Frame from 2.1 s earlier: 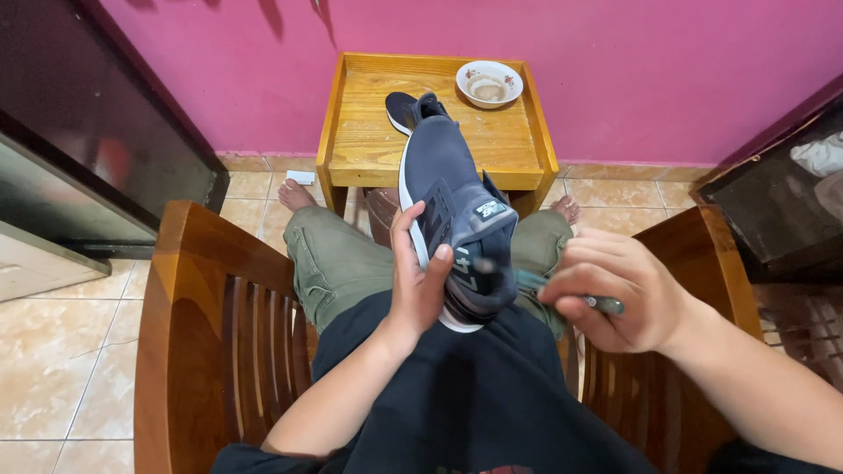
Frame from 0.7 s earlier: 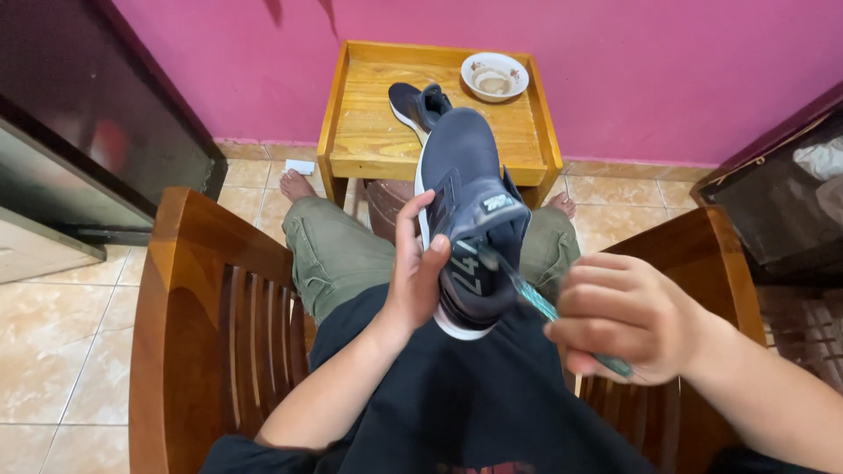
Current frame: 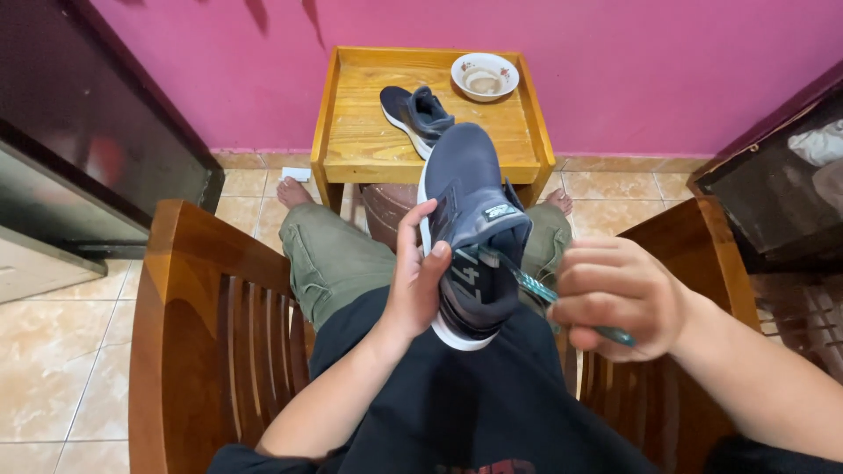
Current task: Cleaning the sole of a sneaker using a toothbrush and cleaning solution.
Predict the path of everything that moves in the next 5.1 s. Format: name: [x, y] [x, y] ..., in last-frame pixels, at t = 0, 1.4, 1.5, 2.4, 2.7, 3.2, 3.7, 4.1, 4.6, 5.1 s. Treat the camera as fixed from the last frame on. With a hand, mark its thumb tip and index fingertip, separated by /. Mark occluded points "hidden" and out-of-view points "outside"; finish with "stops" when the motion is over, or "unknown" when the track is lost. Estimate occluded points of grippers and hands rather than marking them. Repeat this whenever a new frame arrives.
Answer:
navy sneaker with white sole: [472, 230] [473, 231] [467, 229] [474, 237] [478, 238] [477, 235] [465, 225] [471, 229] [471, 227] [437, 193]
green toothbrush: [548, 295] [549, 293] [538, 283] [554, 302] [553, 282] [543, 283] [521, 277] [533, 273] [540, 289] [555, 245]
left hand: [441, 241]/[432, 201] [437, 244]/[430, 203] [436, 240]/[427, 200] [437, 245]/[430, 205] [437, 242]/[433, 204] [440, 243]/[433, 202] [427, 240]/[421, 199] [431, 248]/[424, 200] [434, 250]/[425, 201] [464, 254]/[393, 189]
right hand: [568, 347]/[548, 321] [563, 343]/[538, 311] [556, 332]/[535, 298] [574, 361]/[549, 322] [564, 335]/[536, 295] [553, 330]/[530, 295] [523, 327]/[517, 290] [537, 310]/[520, 276] [550, 328]/[525, 301] [599, 249]/[559, 251]

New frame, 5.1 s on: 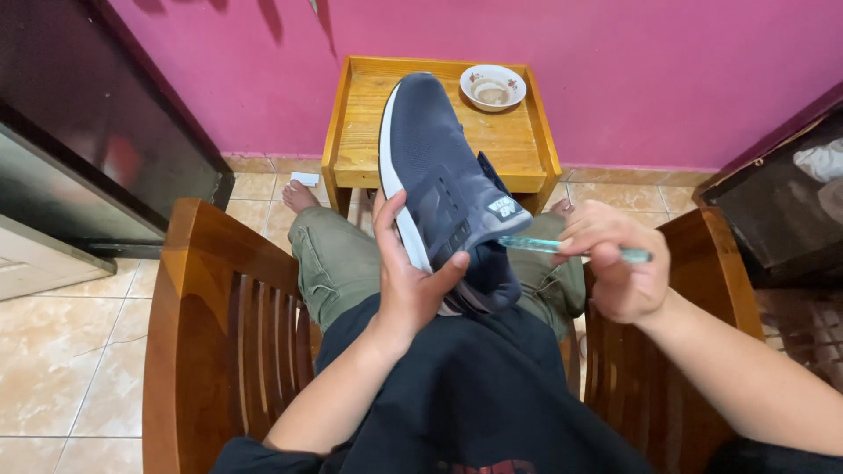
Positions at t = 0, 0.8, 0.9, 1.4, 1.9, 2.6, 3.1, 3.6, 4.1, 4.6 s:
navy sneaker with white sole: [445, 195] [473, 213] [473, 212] [475, 215] [475, 214] [481, 223] [480, 225] [486, 230] [476, 229] [487, 188]
green toothbrush: [560, 246] [542, 187] [545, 212] [557, 184] [514, 218] [549, 153] [520, 193] [597, 129] [558, 159] [544, 150]
left hand: [471, 254]/[403, 191] [485, 286]/[399, 195] [487, 285]/[400, 193] [486, 287]/[409, 192] [491, 287]/[407, 180] [479, 289]/[414, 180] [477, 287]/[415, 182] [470, 303]/[413, 184] [444, 284]/[413, 186] [457, 202]/[447, 148]
right hand: [602, 250]/[563, 253] [588, 243]/[569, 213] [596, 263]/[572, 237] [592, 247]/[571, 213] [557, 250]/[541, 235] [579, 171]/[568, 157] [548, 203]/[537, 193] [617, 151]/[605, 139] [587, 169]/[581, 161] [563, 178]/[556, 161]

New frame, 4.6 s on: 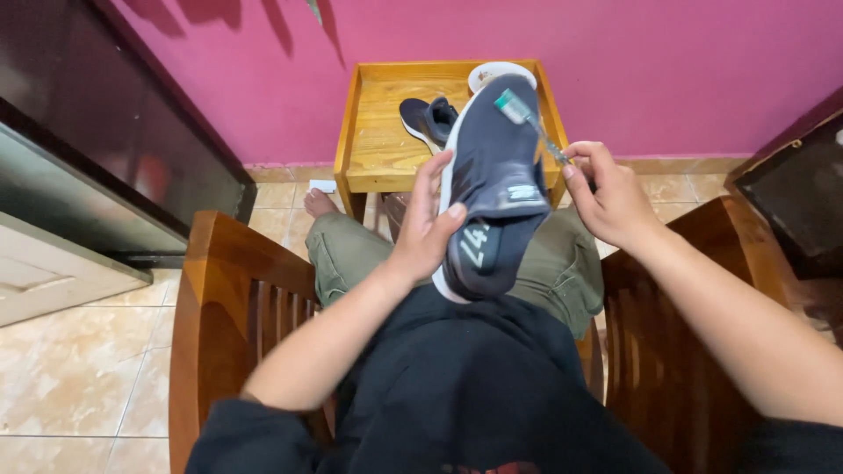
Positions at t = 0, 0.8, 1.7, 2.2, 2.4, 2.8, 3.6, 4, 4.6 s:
navy sneaker with white sole: [491, 187] [466, 246] [431, 184] [438, 186] [439, 192] [437, 198] [437, 199] [434, 208] [434, 197]
green toothbrush: [551, 145] [527, 215] [521, 172] [516, 177] [498, 193] [510, 175] [499, 185] [490, 192] [515, 177]
left hand: [460, 202]/[450, 149] [469, 280]/[445, 216] [398, 232]/[393, 163] [405, 237]/[394, 175] [409, 242]/[400, 180] [412, 237]/[411, 183] [413, 232]/[414, 186] [411, 242]/[416, 192] [409, 238]/[386, 193]
right hand: [572, 172]/[564, 155] [482, 265]/[497, 230] [526, 188]/[526, 207] [521, 195]/[519, 202] [513, 202]/[518, 210] [515, 201]/[511, 215] [505, 209]/[504, 227] [492, 223]/[496, 237] [519, 197]/[518, 214]

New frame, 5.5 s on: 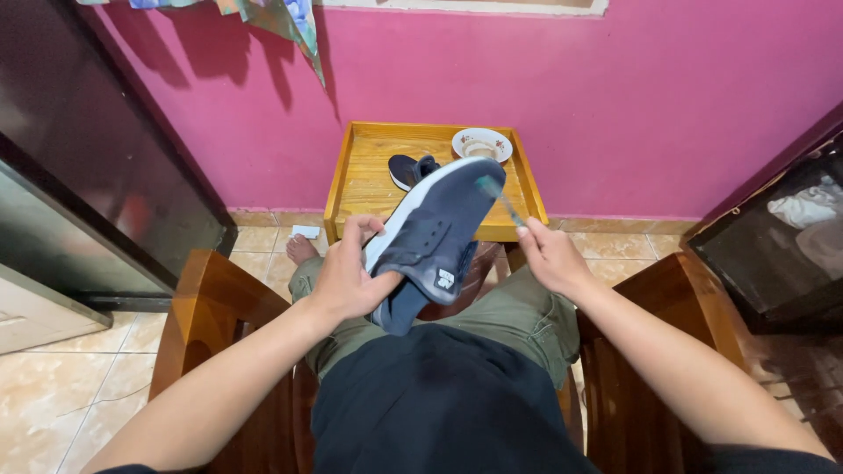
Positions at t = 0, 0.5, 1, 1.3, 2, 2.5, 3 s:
green toothbrush: [515, 217] [526, 211] [522, 217] [513, 223] [491, 238] stops
left hand: [400, 275]/[380, 232] [387, 263]/[393, 230] [384, 248]/[398, 232] [385, 250]/[398, 234] [404, 240]/[407, 214] [402, 245]/[408, 224] [389, 235]/[406, 233]
right hand: [516, 232]/[523, 244] [524, 232]/[523, 245] [526, 237]/[524, 242] [510, 257]/[519, 264] [499, 256]/[500, 277] [500, 261]/[496, 274] [497, 249]/[508, 272]

